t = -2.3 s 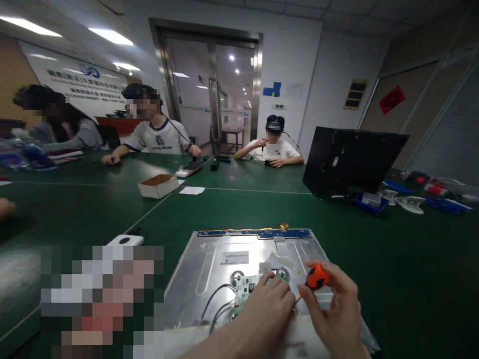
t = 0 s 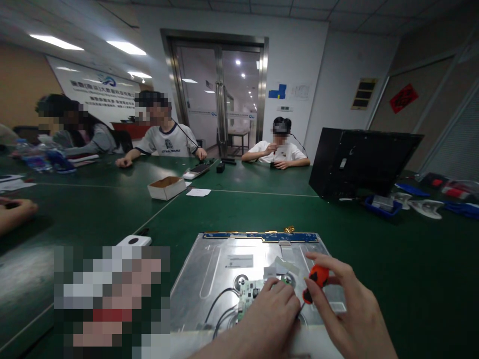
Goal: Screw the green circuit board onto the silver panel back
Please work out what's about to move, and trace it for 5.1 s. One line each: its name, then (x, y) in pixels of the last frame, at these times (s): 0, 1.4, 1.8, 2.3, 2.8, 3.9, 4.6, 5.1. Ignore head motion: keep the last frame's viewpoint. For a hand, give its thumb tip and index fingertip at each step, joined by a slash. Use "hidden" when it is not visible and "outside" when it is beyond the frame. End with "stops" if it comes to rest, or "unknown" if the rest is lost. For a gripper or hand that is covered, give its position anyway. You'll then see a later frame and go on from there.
orange and black screwdriver: (313, 285) (313, 283) (310, 276) (308, 278) (320, 278) (328, 275) (362, 267) (322, 297)
green circuit board: (250, 294) (250, 294) (250, 295) (249, 296) (250, 295) (249, 293) (267, 303) (268, 303)
left hand: (299, 328)/(302, 311) (298, 324)/(300, 315) (299, 325)/(299, 314) (297, 321)/(301, 311) (296, 323)/(299, 320) (295, 323)/(298, 325) (225, 311)/(232, 285) unknown
right hand: (311, 284)/(310, 261) (310, 286)/(309, 260) (311, 284)/(303, 251) (314, 281)/(303, 253) (324, 283)/(317, 250) (331, 281)/(325, 250) (349, 273)/(353, 235) (317, 292)/(314, 298)

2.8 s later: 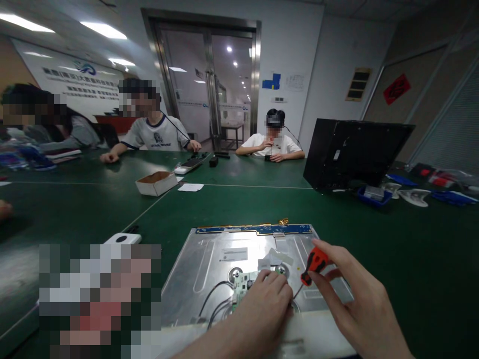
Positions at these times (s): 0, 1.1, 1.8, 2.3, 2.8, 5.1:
orange and black screwdriver: (311, 269) (319, 267) (353, 256) (315, 286) (323, 273) (394, 239)
green circuit board: (244, 287) (243, 285) (260, 296) (262, 294) (283, 286) (375, 252)
silver display panel: (256, 276) (256, 276) (256, 276) (258, 277) (276, 273) (364, 243)
left hand: (289, 312)/(293, 309) (288, 312)/(291, 314) (218, 305)/(224, 279) unknown
right hand: (316, 274)/(309, 243) (322, 271)/(317, 242) (340, 263)/(345, 226) (310, 282)/(307, 287) (316, 270)/(316, 281) (380, 238)/(382, 240)

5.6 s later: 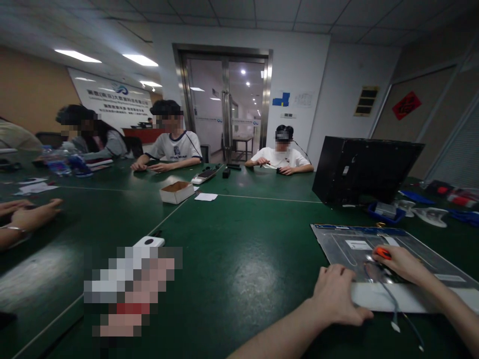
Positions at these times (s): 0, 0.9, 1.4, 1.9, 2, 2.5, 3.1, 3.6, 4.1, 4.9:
orange and black screwdriver: (383, 253) (398, 262) (406, 268) (370, 269) (368, 271) (408, 267) (425, 273) (348, 305) (287, 344) (337, 312)
green circuit board: (394, 269) (392, 265) (391, 263) (419, 267) (417, 267) (456, 266) (456, 268) (399, 284) (326, 300) (276, 311)
silver display panel: (389, 259) (391, 257) (391, 257) (404, 259) (402, 259) (437, 258) (442, 261) (382, 274) (317, 285) (270, 292)
left hand: (376, 323)/(356, 277) (378, 323)/(349, 270) (379, 316)/(344, 272) (385, 319)/(357, 278) (384, 319)/(356, 280) (372, 314)/(356, 294) (373, 315)/(361, 298) (344, 276)/(336, 270) (279, 261)/(268, 244) (228, 261)/(230, 249)

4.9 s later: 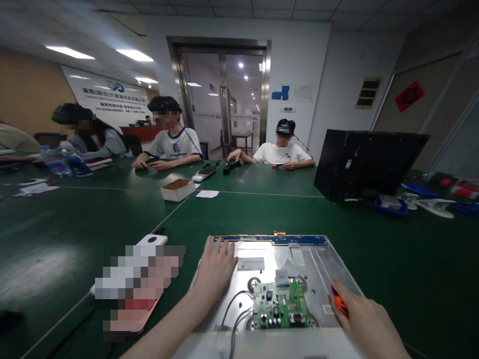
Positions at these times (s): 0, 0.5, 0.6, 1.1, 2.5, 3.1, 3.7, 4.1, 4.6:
orange and black screwdriver: (341, 304) (326, 291) (317, 287) (318, 285) (260, 264) (284, 333) (285, 297) (285, 270) (284, 323)
green circuit board: (281, 305) (276, 311) (276, 311) (276, 311) (276, 311) (274, 309) (271, 286) (271, 275) (270, 309)
left hand: (231, 257)/(233, 245) (223, 283)/(232, 279) (225, 298)/(232, 299) (224, 320)/(233, 315) (245, 268)/(251, 266) stops
right hand: (334, 307)/(327, 283) (312, 296)/(304, 278) (306, 295)/(299, 280) (308, 289)/(307, 291) (260, 270)/(255, 272) (283, 346)/(266, 318) (291, 292)/(276, 289) (284, 270)/(275, 271) (281, 336)/(274, 321)

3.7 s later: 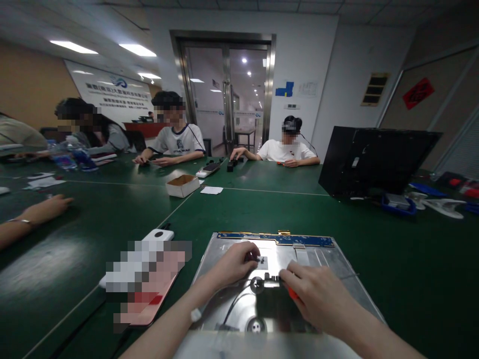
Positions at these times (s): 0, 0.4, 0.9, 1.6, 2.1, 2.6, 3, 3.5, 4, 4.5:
orange and black screwdriver: (293, 293) (292, 266) (292, 319) (291, 323) (315, 273) (321, 246) (310, 255) stops
green circuit board: (278, 282) (278, 271) (277, 305) (279, 305) (283, 307) stops
left hand: (252, 265)/(257, 262) (252, 264)/(258, 263) (252, 264)/(258, 262) (252, 266)/(258, 262) (254, 265)/(257, 263) (250, 263)/(256, 265) (251, 262)/(254, 266) (248, 264)/(251, 268) (248, 269)/(253, 270) (251, 271)/(254, 275)
right hand: (298, 289)/(283, 285) (292, 266)/(282, 268) (289, 331)/(282, 317) (293, 333)/(280, 325) (302, 292)/(300, 278) (308, 225)/(302, 229) (306, 231)/(297, 246) stops

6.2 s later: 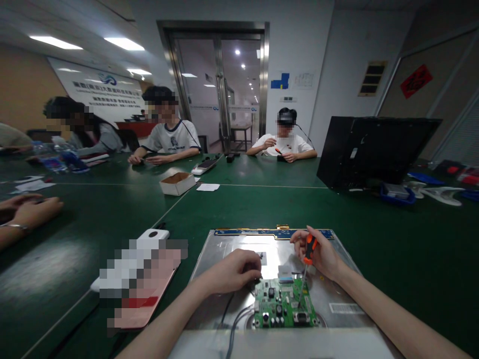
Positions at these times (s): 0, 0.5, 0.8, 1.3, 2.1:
orange and black screwdriver: (309, 251) (309, 252) (310, 251) (313, 243) (268, 247)
left hand: (260, 276)/(257, 280) (258, 280)/(258, 282) (257, 281)/(259, 283) (257, 286)/(258, 283) (255, 286)/(257, 284)
right hand: (303, 227)/(293, 243) (303, 226)/(294, 244) (303, 226)/(294, 244) (308, 215)/(299, 237) (262, 256)/(261, 248)

